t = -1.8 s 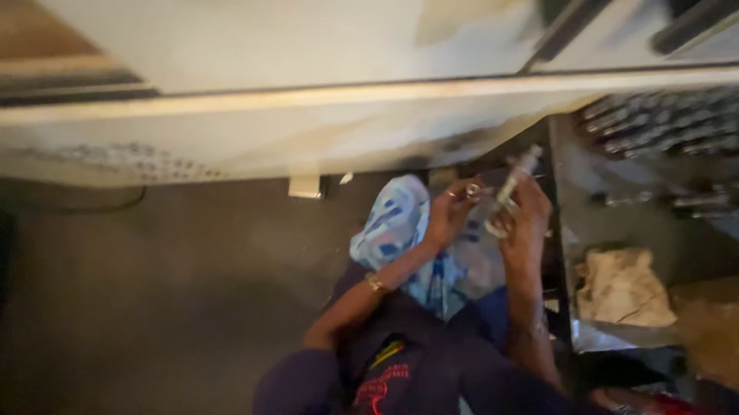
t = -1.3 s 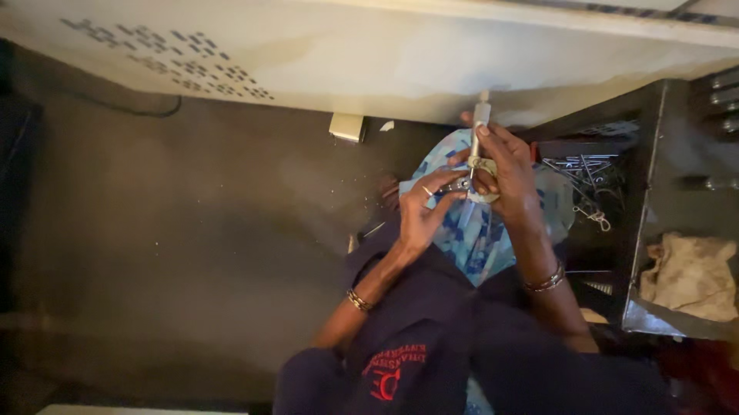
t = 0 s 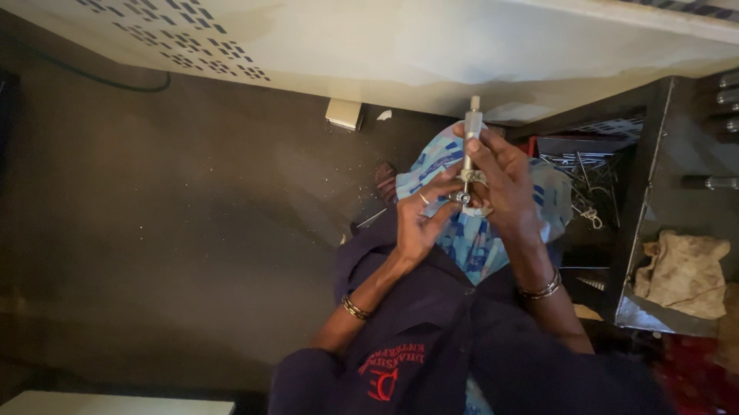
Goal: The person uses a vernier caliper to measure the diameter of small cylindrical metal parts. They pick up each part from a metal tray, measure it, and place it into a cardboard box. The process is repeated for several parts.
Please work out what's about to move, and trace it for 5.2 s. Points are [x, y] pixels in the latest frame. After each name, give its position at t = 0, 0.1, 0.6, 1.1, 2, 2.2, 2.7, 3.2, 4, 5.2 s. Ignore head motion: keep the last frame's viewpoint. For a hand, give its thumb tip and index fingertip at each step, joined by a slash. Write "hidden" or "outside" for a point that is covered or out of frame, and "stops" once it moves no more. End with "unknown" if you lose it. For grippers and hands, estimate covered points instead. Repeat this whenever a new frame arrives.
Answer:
silver micrometer: [471, 156] [470, 155] [469, 154] [424, 105] [381, 57] [387, 65] [387, 70] [394, 76] [394, 85] [397, 87]
cylindrical metal part: [457, 198] [456, 198] [455, 195] [415, 149] [383, 116] [389, 122] [391, 128] [397, 131] [398, 137] [402, 138]
left hand: [457, 205]/[460, 186] [455, 203]/[459, 186] [453, 201]/[456, 183] [416, 158]/[417, 139] [384, 124]/[381, 99] [393, 129]/[389, 104] [391, 135]/[390, 112] [398, 136]/[396, 115] [399, 144]/[398, 124] [400, 144]/[399, 121]
right hand: [471, 143]/[456, 133] [470, 143]/[455, 133] [470, 140]/[453, 134] [462, 71]/[407, 74] [386, 13]/[341, 11] [394, 26]/[351, 28] [410, 23]/[356, 35] [450, 15]/[364, 44] [404, 50]/[363, 56] [397, 64]/[372, 64]

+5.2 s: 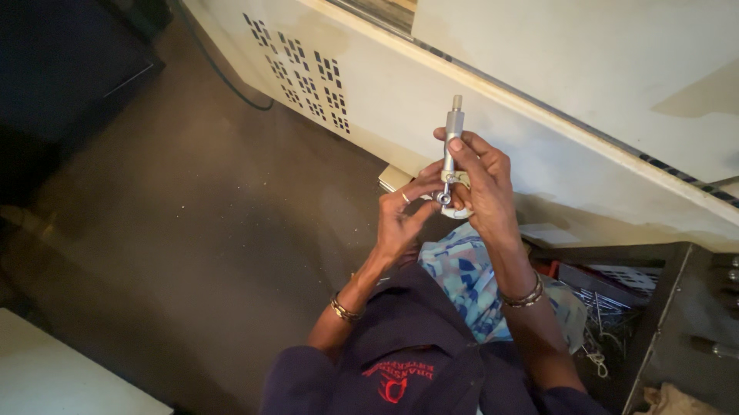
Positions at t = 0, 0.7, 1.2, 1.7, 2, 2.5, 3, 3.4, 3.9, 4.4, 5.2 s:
silver micrometer: [450, 157] [459, 155] [454, 157] [453, 159] [454, 160] [458, 163] [461, 170] [465, 171] stops
cylindrical metal part: [441, 198] [444, 196] [444, 201] [443, 202] [444, 202] [447, 205] [451, 212] [455, 212] stops
left hand: [438, 203]/[443, 185] [443, 205]/[447, 185] [443, 207]/[447, 185] [443, 209]/[447, 187] [443, 210]/[447, 187] [447, 213]/[452, 188] [451, 215]/[456, 199] [456, 215]/[463, 198] [455, 219]/[460, 202] stops
right hand: [456, 140]/[436, 135] [466, 136]/[440, 132] [463, 140]/[440, 131] [458, 142]/[440, 132] [458, 142]/[443, 134] [461, 147]/[443, 138] [522, 146]/[449, 139] [538, 149]/[453, 140] [537, 151]/[455, 141] [473, 160]/[456, 153] [514, 151]/[453, 148]

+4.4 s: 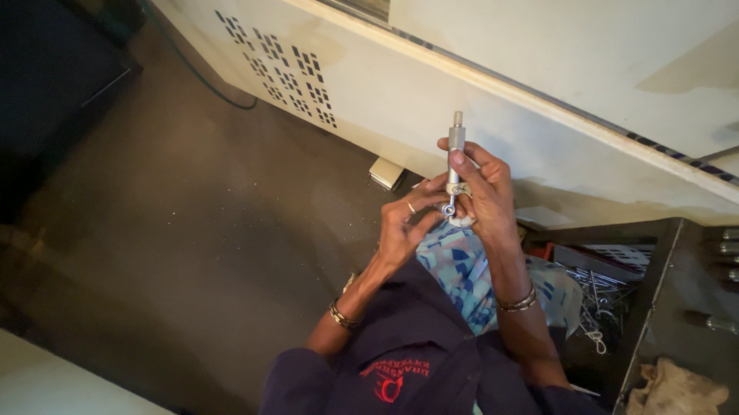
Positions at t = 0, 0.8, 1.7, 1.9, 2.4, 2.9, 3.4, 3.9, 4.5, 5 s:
silver micrometer: [455, 169] [453, 170] [454, 173] [454, 172] [454, 173] [462, 181] [601, 249] [684, 375] [693, 386] [705, 388]
cylindrical metal part: [446, 210] [445, 210] [446, 212] [446, 211] [444, 211] [451, 218] [526, 233] outside outside outside
cylindrical metal part: [715, 323] [715, 323] [715, 323] [715, 323] [715, 323] [715, 323] [715, 323] [715, 323] [704, 317] [696, 312]
left hand: [446, 215]/[448, 195] [444, 218]/[447, 198] [445, 218]/[449, 198] [445, 218]/[449, 197] [446, 219]/[449, 199] [445, 224]/[448, 205] [519, 247]/[531, 231] [737, 306]/outside outside [662, 316]/[680, 305]
right hand: [456, 153]/[440, 146] [497, 142]/[436, 142] [463, 151]/[441, 150] [463, 150]/[440, 150] [462, 152]/[440, 155] [464, 165]/[449, 166] [631, 242]/[593, 225] [726, 388]/[702, 355] [734, 399]/[709, 366] outside/[721, 369]

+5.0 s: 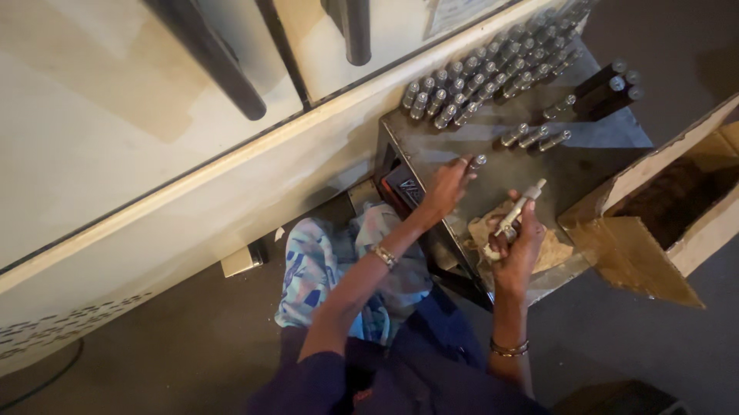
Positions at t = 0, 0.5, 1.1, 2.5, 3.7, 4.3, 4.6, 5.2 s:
silver micrometer: [513, 218] [517, 218] [491, 213] [400, 235] [403, 235] [432, 239] [454, 246] [451, 248]
cylindrical metal part: [473, 166] [507, 161] stops
cylindrical metal part: [446, 115] [446, 115] [431, 159] [381, 281] [387, 287] [413, 285] [436, 290] [437, 292]
left hand: [473, 176]/[474, 157] [502, 166]/[492, 142] [440, 159]/[435, 148] [394, 272]/[393, 250] [401, 277]/[401, 254] [420, 278]/[426, 256] [438, 283]/[443, 263] [435, 285]/[442, 266]
right hand: [534, 205]/[509, 195] [541, 206]/[518, 195] [508, 199]/[484, 190] [410, 222]/[392, 207] [405, 225]/[389, 204] [438, 224]/[428, 218] [462, 232]/[455, 224] [461, 236]/[444, 218]

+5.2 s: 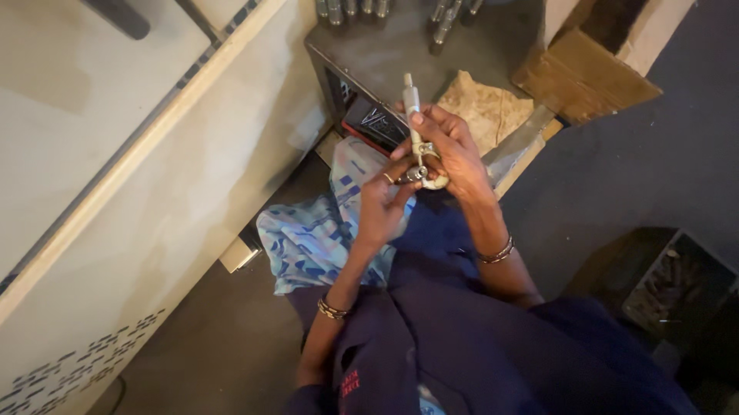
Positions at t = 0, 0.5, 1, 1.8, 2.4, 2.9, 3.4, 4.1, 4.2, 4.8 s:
silver micrometer: [416, 133] [417, 136] [418, 136] [415, 141] [413, 142] [417, 145] [417, 147] [429, 164] stops
cylindrical metal part: [413, 174] [415, 176] [417, 177] [416, 179] [414, 180] [413, 182] [412, 183] [423, 197] stops
left hand: [418, 183]/[418, 160] [419, 185]/[417, 163] [421, 186]/[422, 166] [422, 189]/[421, 167] [422, 191]/[421, 170] [419, 192]/[416, 169] [418, 192]/[415, 171] [422, 201]/[425, 181] stops
right hand: [419, 113]/[398, 107] [418, 116]/[409, 111] [426, 117]/[402, 107] [417, 120]/[398, 111] [422, 120]/[400, 116] [423, 123]/[413, 128] [424, 125]/[409, 122] [500, 145]/[417, 131] stops

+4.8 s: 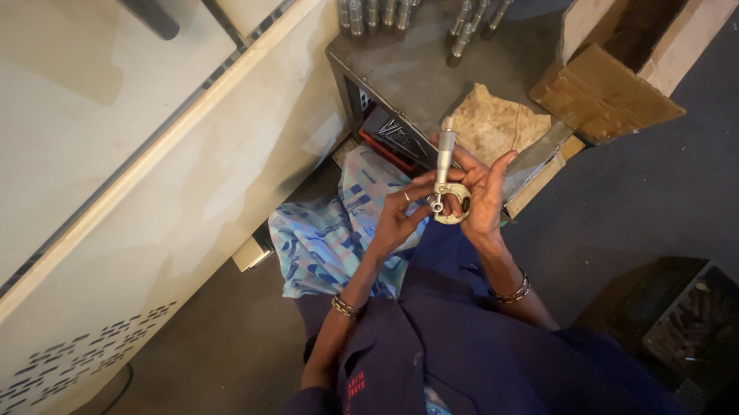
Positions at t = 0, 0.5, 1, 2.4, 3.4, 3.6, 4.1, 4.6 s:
silver micrometer: [443, 171] [444, 171] [443, 167] [506, 127] [537, 138] [533, 140] [522, 143] [528, 140]
cylindrical metal part: [435, 205] [436, 205] [437, 201] [502, 145] [526, 32] stops
cylindrical metal part: [403, 14] [403, 14] [403, 14] [403, 14] [403, 14] [403, 14] [414, 14] [439, 33]
left hand: [436, 209]/[441, 186] [437, 210]/[441, 188] [436, 210]/[440, 189] [482, 167]/[491, 143] [505, 41]/[514, 58] [501, 48]/[514, 75] [425, 20]/[407, 5] [429, 46]/[437, 16]
right hand: [518, 157]/[433, 140] [514, 154]/[433, 140] [506, 149]/[433, 137] [509, 111]/[493, 102] [542, 120]/[524, 113] [540, 123]/[523, 116] [526, 127]/[510, 118] [534, 123]/[515, 117]

